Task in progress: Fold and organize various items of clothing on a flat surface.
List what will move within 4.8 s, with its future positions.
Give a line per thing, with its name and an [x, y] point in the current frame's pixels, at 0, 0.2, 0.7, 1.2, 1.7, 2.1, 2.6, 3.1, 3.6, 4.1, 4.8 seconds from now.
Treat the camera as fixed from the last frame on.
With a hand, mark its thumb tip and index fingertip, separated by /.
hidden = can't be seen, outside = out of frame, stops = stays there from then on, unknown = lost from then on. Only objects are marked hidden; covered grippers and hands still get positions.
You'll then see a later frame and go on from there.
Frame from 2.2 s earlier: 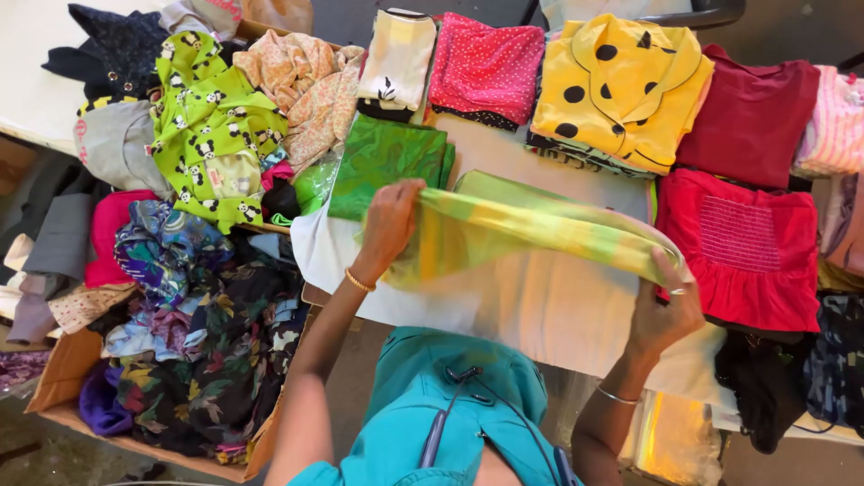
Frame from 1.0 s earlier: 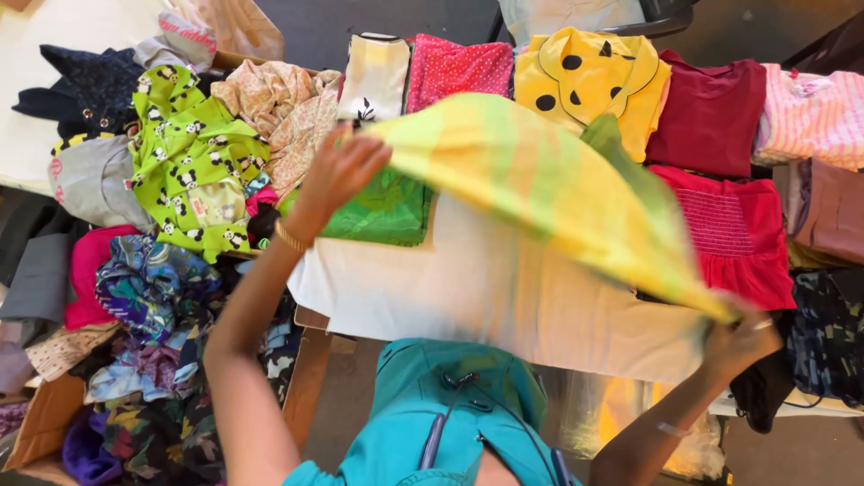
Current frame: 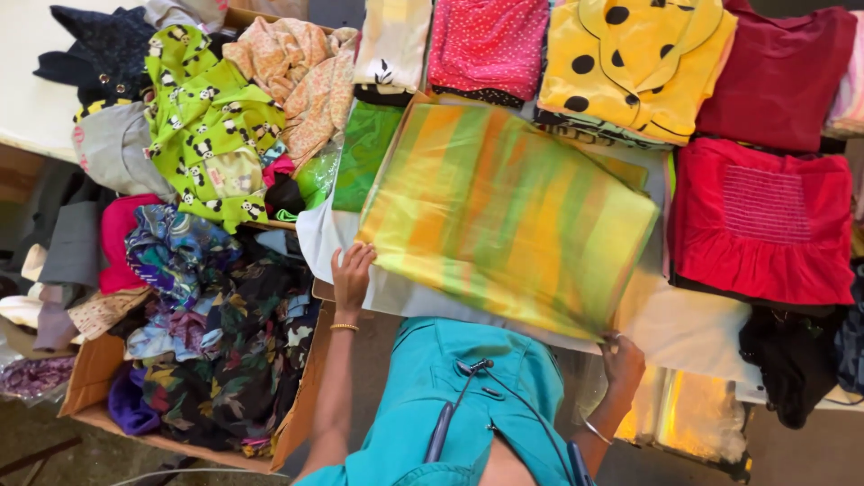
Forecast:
yellow-green striped cloth: [506, 219] [505, 221] [560, 153] [473, 207] [466, 253] [512, 152] [439, 193] [452, 241] [444, 223] [442, 200] [436, 199]
left hand: [367, 260]/[373, 254] [366, 257]/[372, 248] [324, 50]/[331, 45] [348, 246]/[329, 224] [308, 293]/[330, 276] [294, 154]/[316, 132] [319, 260]/[334, 246] [328, 320]/[339, 311] [318, 230]/[319, 214] [363, 211]/[344, 188] [391, 269]/[369, 240]
right hand: [602, 340]/[606, 330] [591, 348]/[596, 339] [801, 221]/[820, 227] [684, 306]/[698, 306] [652, 314]/[641, 300] [728, 166]/[736, 164] [634, 272]/[633, 265] [601, 327]/[598, 312] [600, 199]/[612, 200] [527, 185]/[540, 164] [539, 223]/[531, 214]

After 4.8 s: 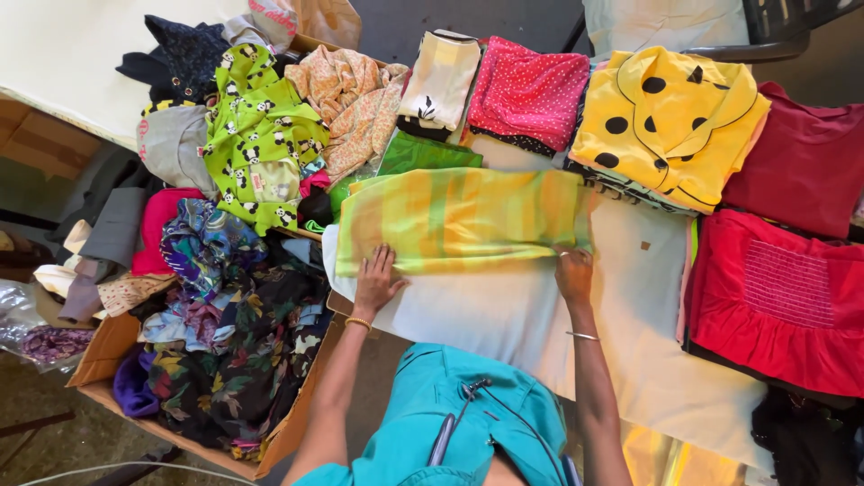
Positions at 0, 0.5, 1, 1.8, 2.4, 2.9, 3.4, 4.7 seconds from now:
yellow-green striped cloth: [463, 219] [483, 242] [536, 349] [504, 240] [521, 250] [521, 250] [539, 258] [579, 263]
left hand: [409, 280]/[393, 249] [393, 265]/[397, 257] [423, 305]/[420, 289] [415, 236]/[374, 229] [415, 233]/[385, 237] [421, 235]/[414, 242] [454, 240]/[451, 230] [570, 340]/[592, 313]
right hand: [561, 256]/[555, 246] [584, 291]/[585, 280] [677, 370]/[667, 359] [532, 275]/[542, 250] [582, 304]/[616, 300] [581, 302]/[615, 299] [584, 307]/[617, 304] [607, 266]/[641, 260]

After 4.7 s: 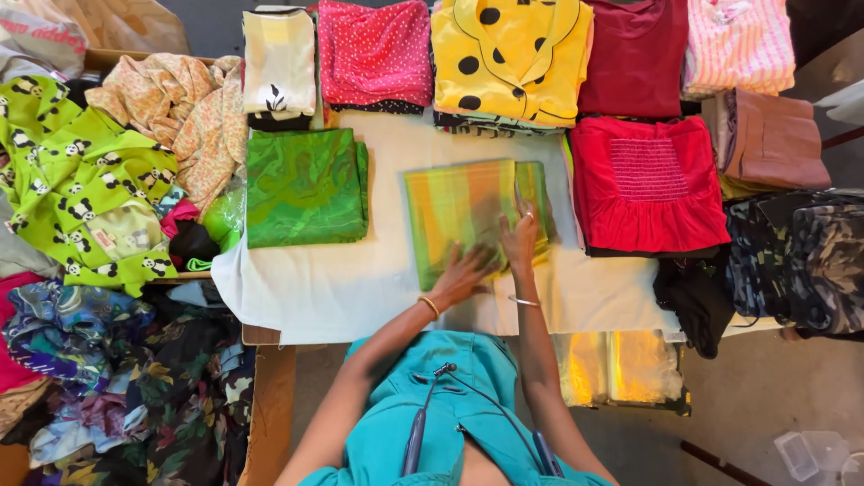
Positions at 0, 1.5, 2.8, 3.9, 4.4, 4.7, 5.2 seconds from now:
yellow-green striped cloth: [475, 219] [479, 218] [460, 254] [465, 244] [409, 278] [334, 318] [186, 145]
left hand: [490, 292]/[501, 261] [461, 245]/[458, 238] [495, 308]/[496, 269] [466, 299]/[462, 282] [396, 260]/[400, 261] [327, 276]/[334, 274] [213, 171]/[212, 164]
right hand: [499, 213]/[525, 197] [492, 212]/[521, 195] [492, 234]/[504, 219] [435, 252]/[462, 221] [432, 269]/[433, 256] [390, 293]/[378, 287] [285, 176]/[256, 161]

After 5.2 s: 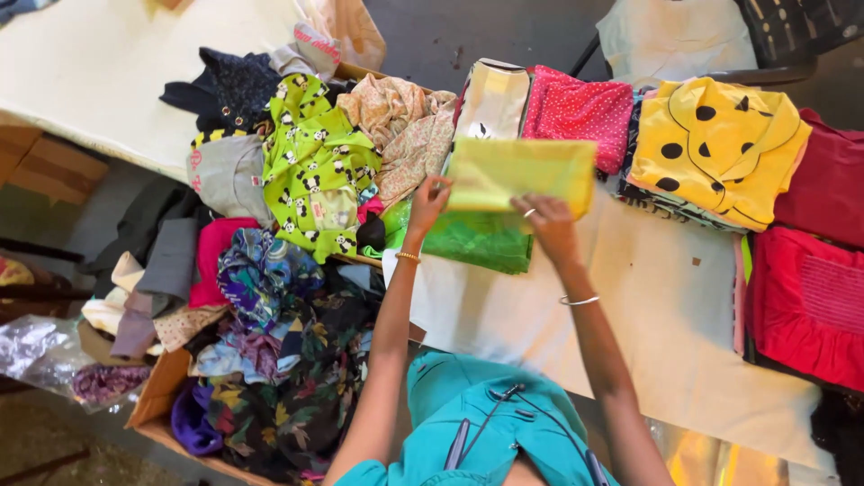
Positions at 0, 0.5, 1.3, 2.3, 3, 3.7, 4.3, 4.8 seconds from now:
yellow-green striped cloth: [521, 175] [494, 211] [485, 180] stops
purple patterned cloth: [257, 351] [257, 351] [257, 351] [257, 351] [257, 351] [219, 321] [450, 247] [534, 308]
black leaf-print garment: [277, 409] [277, 409] [277, 409] [308, 357] [323, 359] [301, 361] stops
left hand: [448, 190]/[449, 183] [458, 212]/[448, 194] [445, 229]/[419, 200] [282, 348]/[269, 361] [331, 323]/[327, 327] [202, 342]/[197, 344] [448, 293]/[443, 269] [489, 299]/[495, 287]
right hand: [530, 215]/[514, 196] [504, 257]/[507, 233] [503, 283]/[528, 258] [522, 274]/[536, 256] [532, 277]/[547, 259] [530, 273]/[544, 255] [448, 281]/[452, 278] [633, 294]/[627, 314]

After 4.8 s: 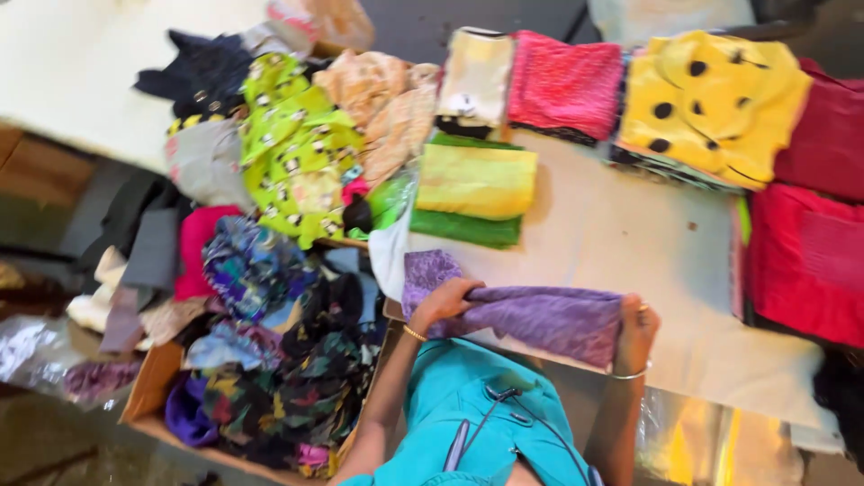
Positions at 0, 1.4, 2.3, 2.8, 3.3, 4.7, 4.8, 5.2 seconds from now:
purple patterned cloth: [527, 313] [677, 267] [610, 300] [609, 244] [573, 280] [682, 294] [674, 290] [643, 282]
left hand: [479, 306]/[486, 292] [553, 261]/[562, 257] [453, 269]/[472, 257] [586, 263]/[578, 262] [554, 280]/[562, 232] [504, 269]/[498, 243] [487, 269]/[510, 243] [468, 236]/[467, 227]
right hand: [629, 297]/[624, 316] [732, 303]/[730, 288] [731, 356]/[730, 348] [656, 274]/[654, 272] [627, 296]/[629, 285] [821, 339]/[824, 335] [851, 365]/[858, 356] [798, 336]/[797, 325]

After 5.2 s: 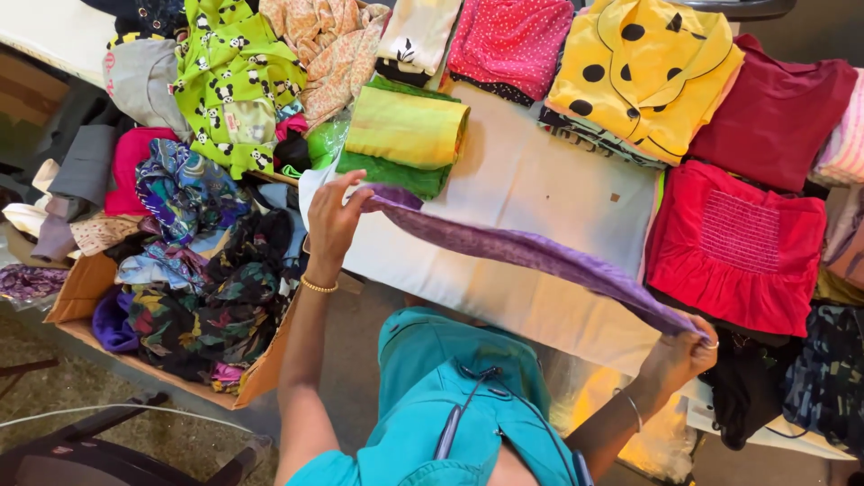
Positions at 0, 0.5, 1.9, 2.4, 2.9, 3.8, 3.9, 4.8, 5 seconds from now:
purple patterned cloth: [527, 252] [527, 254] [524, 264] [523, 294] [478, 195] [496, 273] [497, 272] [520, 230] [515, 243]
left hand: [370, 194]/[366, 185] [370, 237]/[367, 230] [384, 229]/[388, 223] [397, 218]/[401, 210] [499, 259]/[498, 253] [485, 258]/[504, 224] [481, 238]/[497, 226] [452, 258]/[457, 255] [447, 277]/[451, 274]
right hand: [688, 321]/[690, 310] [669, 332]/[673, 328] [702, 365]/[702, 354] [676, 345]/[672, 345] [517, 266]/[520, 255] [535, 292]/[540, 279] [545, 290]/[551, 278] [555, 295]/[550, 284] [550, 311]/[546, 297]

